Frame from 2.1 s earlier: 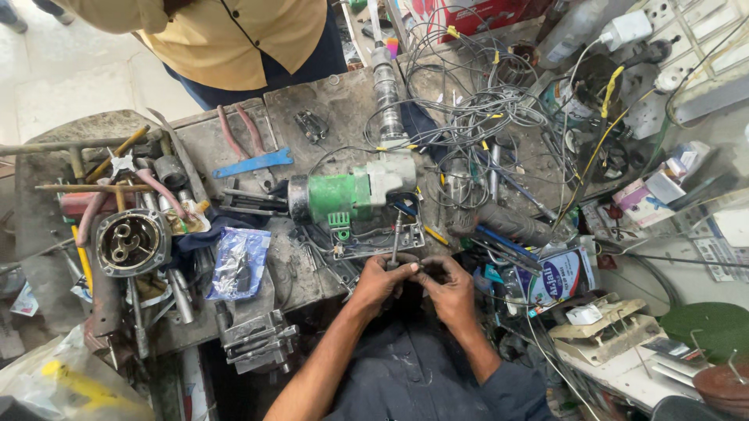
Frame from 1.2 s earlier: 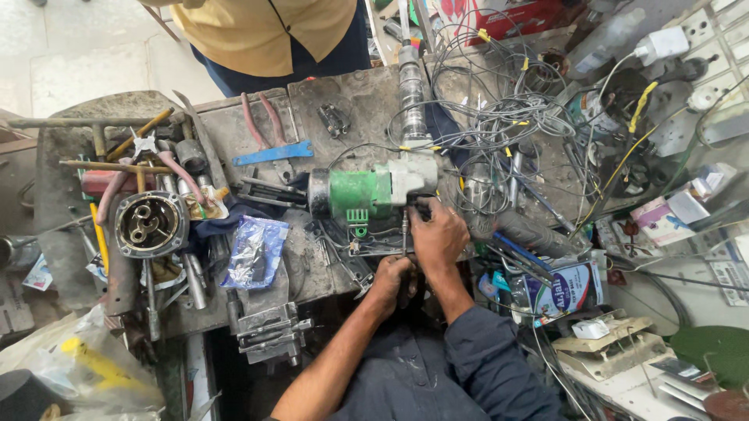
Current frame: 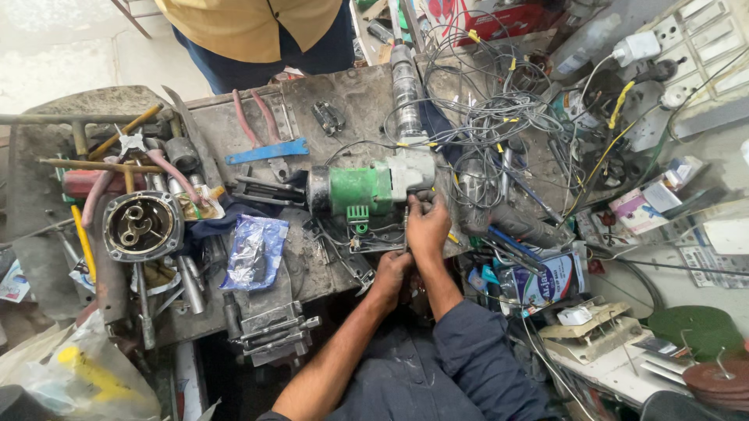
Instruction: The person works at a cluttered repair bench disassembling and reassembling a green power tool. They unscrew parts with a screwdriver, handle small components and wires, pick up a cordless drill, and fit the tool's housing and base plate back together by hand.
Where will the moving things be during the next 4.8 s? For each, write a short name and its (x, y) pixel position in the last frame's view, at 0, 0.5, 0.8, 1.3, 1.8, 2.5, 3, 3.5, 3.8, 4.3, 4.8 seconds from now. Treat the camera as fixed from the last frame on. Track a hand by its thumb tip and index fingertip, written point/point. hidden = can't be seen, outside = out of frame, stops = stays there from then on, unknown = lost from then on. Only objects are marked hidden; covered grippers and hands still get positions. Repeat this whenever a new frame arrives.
black-handled socket screwdriver: (406, 240) (406, 240) (408, 239) (408, 240) (407, 239) (402, 243) (393, 244) (393, 249) (398, 260) (408, 240) (412, 241)
left hand: (415, 256)/(421, 264) (413, 252)/(422, 261) (414, 249)/(422, 260) (414, 253)/(420, 260) (413, 251)/(420, 260) (404, 246)/(416, 262) (403, 245)/(411, 263) (405, 252)/(411, 268) (401, 278)/(400, 276) (411, 257)/(412, 247) (407, 252)/(419, 253)
right hand: (411, 194)/(418, 197) (417, 188)/(418, 194) (415, 189)/(419, 190) (413, 195)/(421, 196) (417, 188)/(403, 193) (413, 191)/(414, 193) (411, 197)/(415, 202) (412, 200)/(410, 203) (412, 196)/(406, 196) stops

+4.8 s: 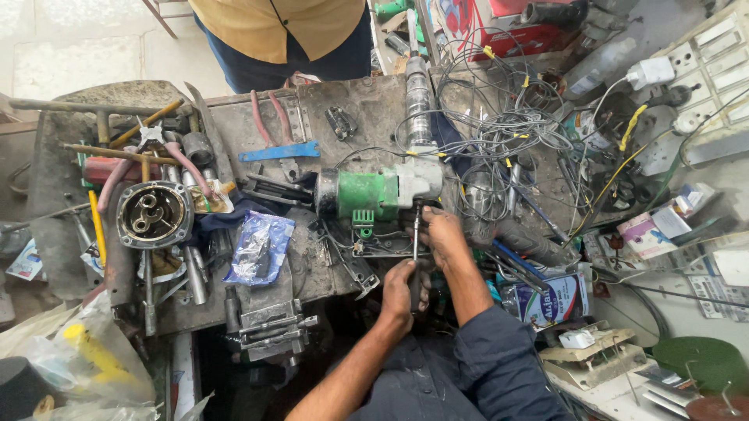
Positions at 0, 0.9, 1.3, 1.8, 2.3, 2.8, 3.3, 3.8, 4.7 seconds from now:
left hand: (409, 262)/(422, 264) (430, 264)/(421, 262) (413, 263)/(432, 268) (415, 268)/(429, 270) (413, 266)/(423, 268) (420, 264)/(424, 267) (418, 259)/(422, 264) (418, 262)/(425, 264) (411, 258)/(418, 261)
right hand: (422, 204)/(412, 206) (416, 307)/(426, 294) (435, 293)/(416, 301) (434, 293)/(415, 305) (425, 288)/(408, 296) (438, 286)/(419, 294) (434, 282)/(414, 292) (440, 283)/(417, 292) (424, 284)/(411, 285)

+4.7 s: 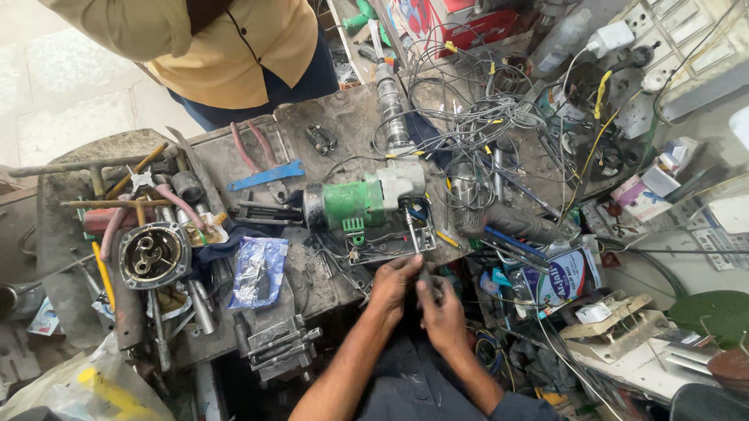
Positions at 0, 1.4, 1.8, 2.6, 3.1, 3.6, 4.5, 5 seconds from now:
left hand: (417, 257)/(425, 259) (419, 248)/(437, 260) (416, 251)/(437, 259) (409, 249)/(427, 261) (409, 257)/(425, 260) (414, 255)/(429, 258) (406, 206)/(392, 160) (365, 243)/(363, 170)
right hand: (433, 281)/(422, 284) (437, 273)/(421, 283) (431, 268)/(410, 281) (424, 257)/(404, 273) (415, 256)/(407, 267) (418, 263)/(427, 265) (416, 251)/(414, 262) (411, 252)/(401, 268)

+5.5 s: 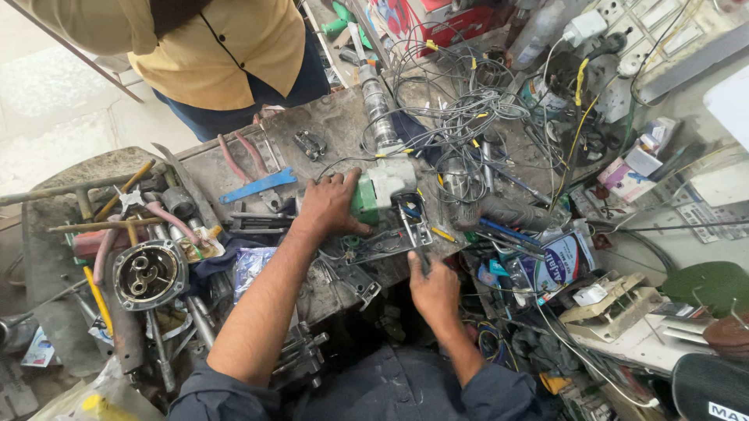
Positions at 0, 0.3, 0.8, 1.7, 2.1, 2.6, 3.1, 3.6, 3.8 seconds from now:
black-handled socket screwdriver: (413, 248) (409, 245) (411, 244) (408, 245) (409, 246) (413, 252) (525, 175) (525, 158) (525, 158)
right hand: (415, 253)/(421, 259) (407, 251)/(403, 261) (410, 249)/(413, 253) (408, 244)/(408, 259) (408, 249)/(410, 268) (413, 258)/(408, 278) (524, 186)/(540, 179) (445, 219)/(445, 208) (435, 217)/(432, 201)

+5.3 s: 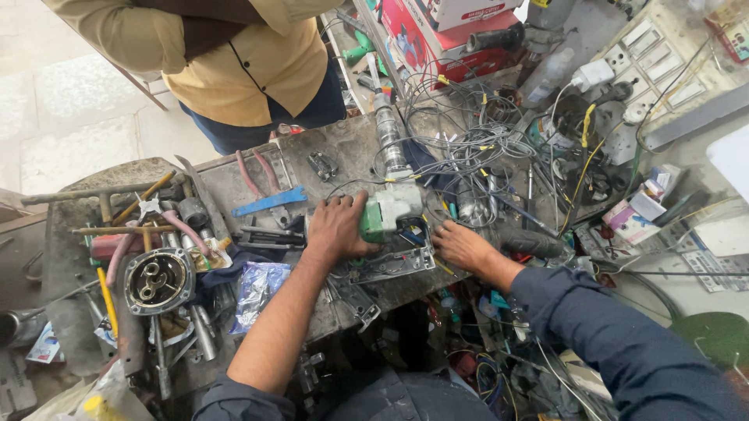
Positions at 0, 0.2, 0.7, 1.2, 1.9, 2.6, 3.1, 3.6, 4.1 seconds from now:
L-shaped hex key wrench: hidden hidden (450, 243) (430, 228) (434, 230) (432, 233) (401, 228) (411, 234) hidden
left hand: (377, 250)/(361, 192) (377, 251)/(361, 193) (377, 249)/(363, 193) (379, 249)/(366, 192) (381, 248)/(368, 192) (383, 247)/(369, 192) (386, 250)/(372, 185) (410, 246)/(391, 184) (395, 231)/(393, 188)
right hand: (441, 253)/(441, 251) (448, 260)/(437, 252) (457, 242)/(449, 242) (432, 231)/(427, 226) (436, 231)/(431, 227) (434, 237)/(429, 230) (415, 242)/(400, 226) (420, 237)/(410, 227) (409, 249)/(384, 227)

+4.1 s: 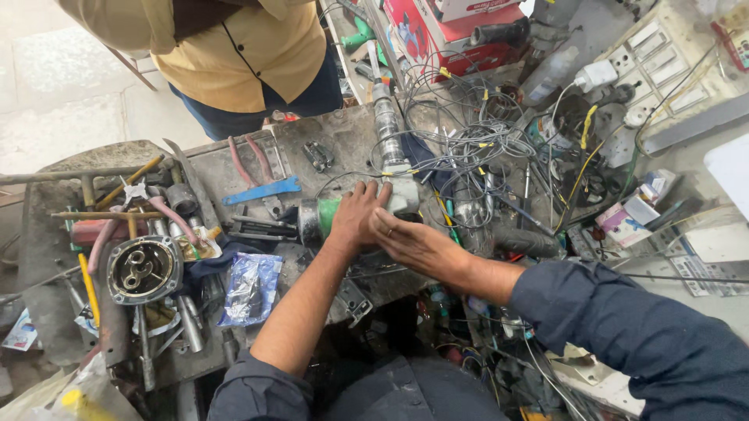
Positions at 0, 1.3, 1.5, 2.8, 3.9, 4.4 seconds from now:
L-shaped hex key wrench: hidden (409, 258) (408, 254) (413, 238) (414, 234) (411, 232)
left hand: (388, 225)/(387, 182) (373, 260)/(386, 199) (371, 258)/(385, 197) (373, 248)/(390, 186) (381, 245)/(396, 183) (382, 244)/(398, 182)
right hand: (402, 244)/(377, 221) (430, 261)/(422, 243) (418, 253)/(421, 237) (424, 244)/(427, 238) (439, 243)/(427, 234) (423, 242)/(429, 238)

